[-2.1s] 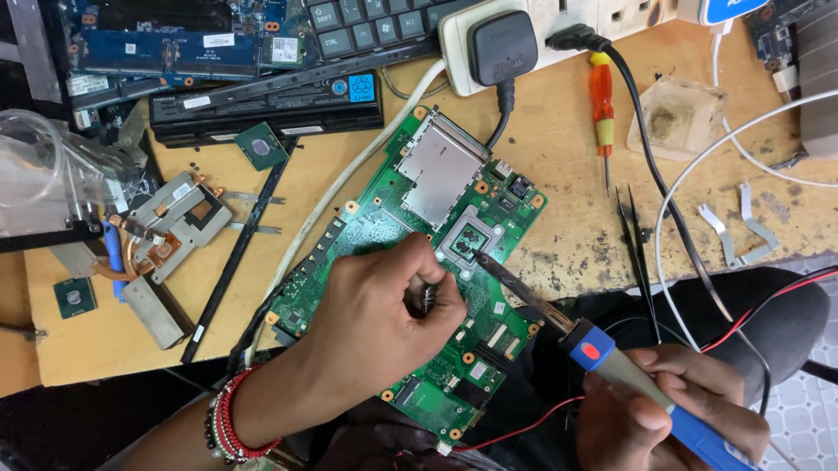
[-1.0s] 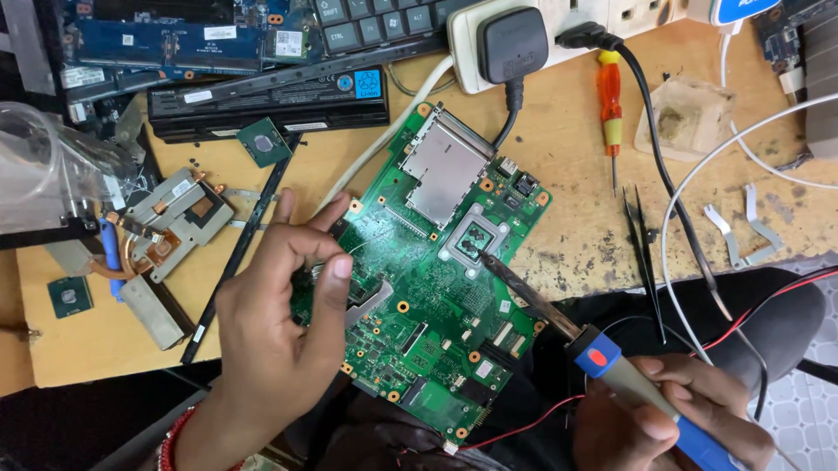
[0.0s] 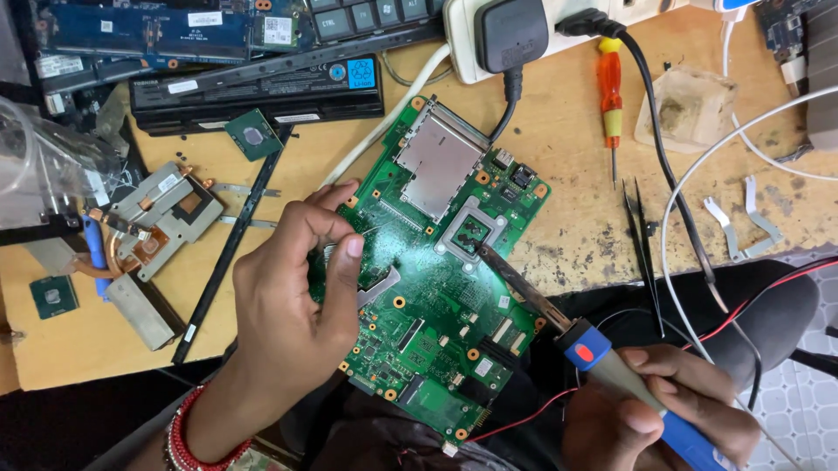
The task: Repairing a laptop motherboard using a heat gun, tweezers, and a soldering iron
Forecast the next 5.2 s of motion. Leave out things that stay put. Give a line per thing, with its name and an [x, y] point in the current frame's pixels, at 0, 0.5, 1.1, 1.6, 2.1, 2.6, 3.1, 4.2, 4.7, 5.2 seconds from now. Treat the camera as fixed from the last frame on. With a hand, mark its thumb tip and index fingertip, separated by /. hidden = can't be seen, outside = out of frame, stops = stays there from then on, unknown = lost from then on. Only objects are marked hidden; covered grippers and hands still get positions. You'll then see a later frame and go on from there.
blue and grey soldering iron: [589, 352] [598, 347] [610, 351] [603, 350] [602, 348] [603, 345] [620, 322] stops
right hand: [658, 403]/[666, 401] [670, 397]/[679, 393] [686, 400]/[686, 400] [675, 404]/[684, 397] [673, 413]/[684, 396] [680, 397]/[692, 387] [701, 362]/[701, 339] [712, 373]/[716, 349] [701, 358]/[712, 339] [705, 353]/[665, 345]

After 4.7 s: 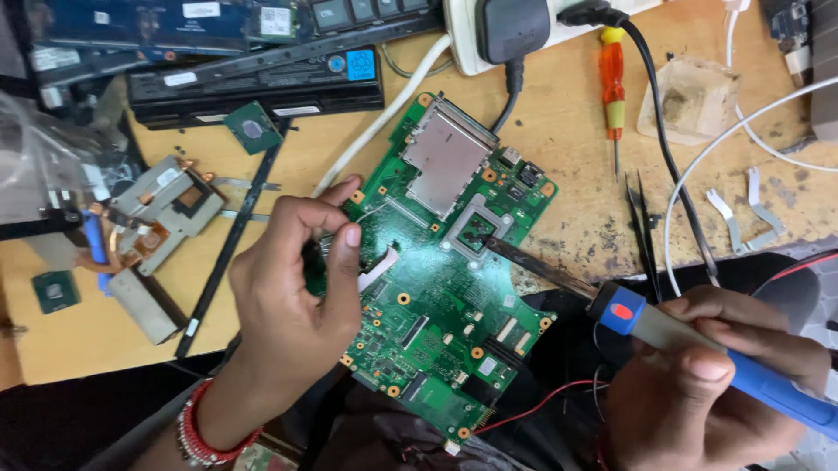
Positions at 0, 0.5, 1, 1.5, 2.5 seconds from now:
blue and grey soldering iron: [625, 314] [624, 319] [652, 332] [647, 295] [599, 274]
green laptop motherboard: [426, 264] [426, 274] [439, 269] [448, 256] [442, 278]
coil of solder wire: [325, 246] [330, 243] [347, 247] [413, 273] [389, 244]
left hand: [347, 229]/[343, 232] [352, 229]/[352, 230] [374, 232]/[368, 234] [454, 259]/[437, 255] [423, 226]/[419, 219]
right hand: [710, 353]/[719, 334] [712, 348]/[670, 339] [756, 395]/[709, 370] [736, 335]/[742, 318] [613, 341]/[613, 335]

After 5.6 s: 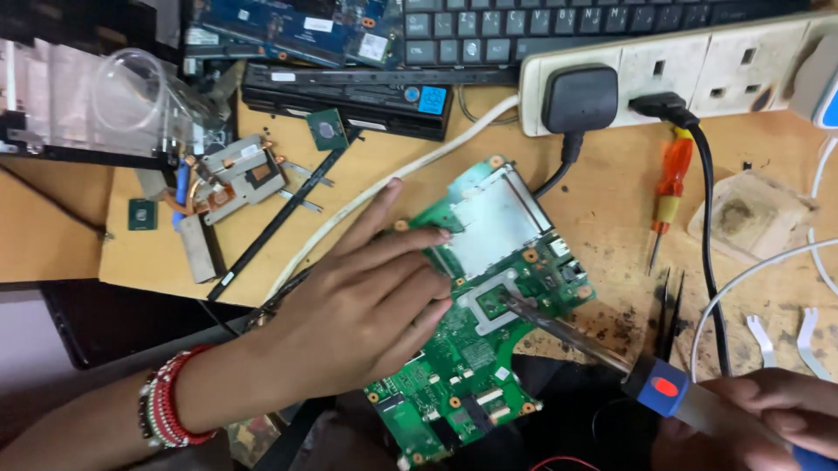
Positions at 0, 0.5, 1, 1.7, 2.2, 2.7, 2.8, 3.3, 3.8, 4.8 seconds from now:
blue and grey soldering iron: [665, 390] [669, 362] [546, 376] [522, 402] [471, 362] [590, 378] [633, 382] [638, 388] [612, 373] [587, 361]
green laptop motherboard: [445, 314] [451, 339] [424, 355] [388, 340] [380, 305] [389, 296] [392, 291] [411, 274] stops
coil of solder wire: hidden hidden hidden hidden hidden [381, 274] [384, 273] [395, 276] [409, 277] hidden
left hand: [453, 299]/[440, 302] [434, 311]/[424, 324] [425, 319]/[412, 325] [431, 278]/[428, 283] [428, 256]/[415, 261] [425, 269]/[402, 274] [426, 268]/[401, 272] [434, 278]/[410, 278] [440, 283]/[419, 282] [447, 277]/[430, 271]
right hand: [695, 382]/[710, 399] [716, 425]/[648, 398] [533, 439]/[528, 433] outside/[471, 460] [422, 425]/[412, 406] [564, 436]/[584, 458] [630, 453]/[659, 462] [676, 431]/[724, 444] [655, 423]/[709, 420] [615, 415]/[687, 403]

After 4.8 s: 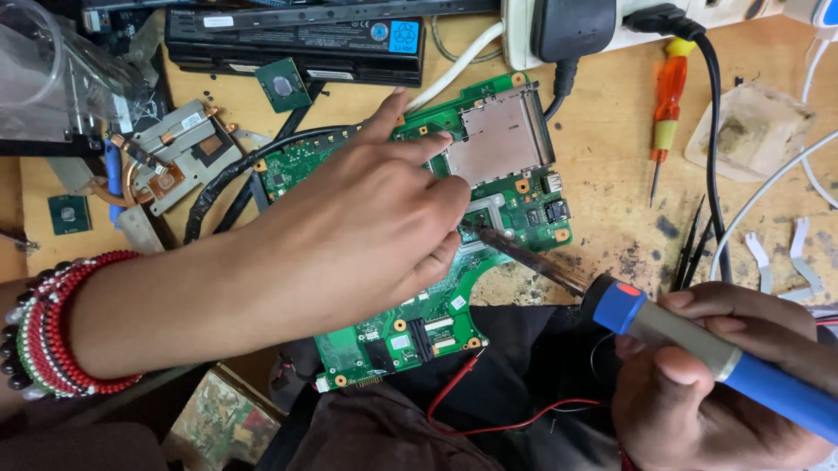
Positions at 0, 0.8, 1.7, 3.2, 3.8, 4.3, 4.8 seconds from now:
left hand: [450, 239]/[428, 235] [447, 250]/[443, 225] [436, 229]/[428, 237] [424, 227]/[442, 232] [425, 228]/[437, 240] [436, 223]/[434, 241] [444, 232]/[435, 238]
right hand: [669, 361]/[730, 335] [682, 357]/[720, 341] [682, 348]/[719, 338] [675, 371]/[723, 347] [678, 374]/[724, 352] [676, 379]/[727, 361] [675, 377]/[722, 359]

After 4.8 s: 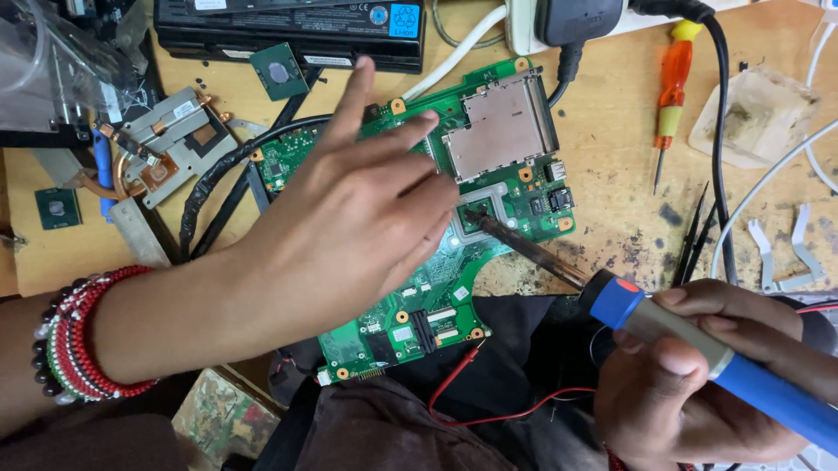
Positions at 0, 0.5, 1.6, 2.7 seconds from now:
blue and grey soldering iron: [617, 302] [616, 310] [619, 306] [671, 308]
coil of solder wire: hidden [411, 201] [393, 162] [400, 170]
left hand: [446, 217]/[437, 223] [435, 188]/[423, 202] [411, 159]/[413, 165] [424, 163]/[425, 173]
right hand: [683, 357]/[727, 340] [679, 365]/[728, 347] [677, 334]/[698, 334] [750, 354]/[756, 345]

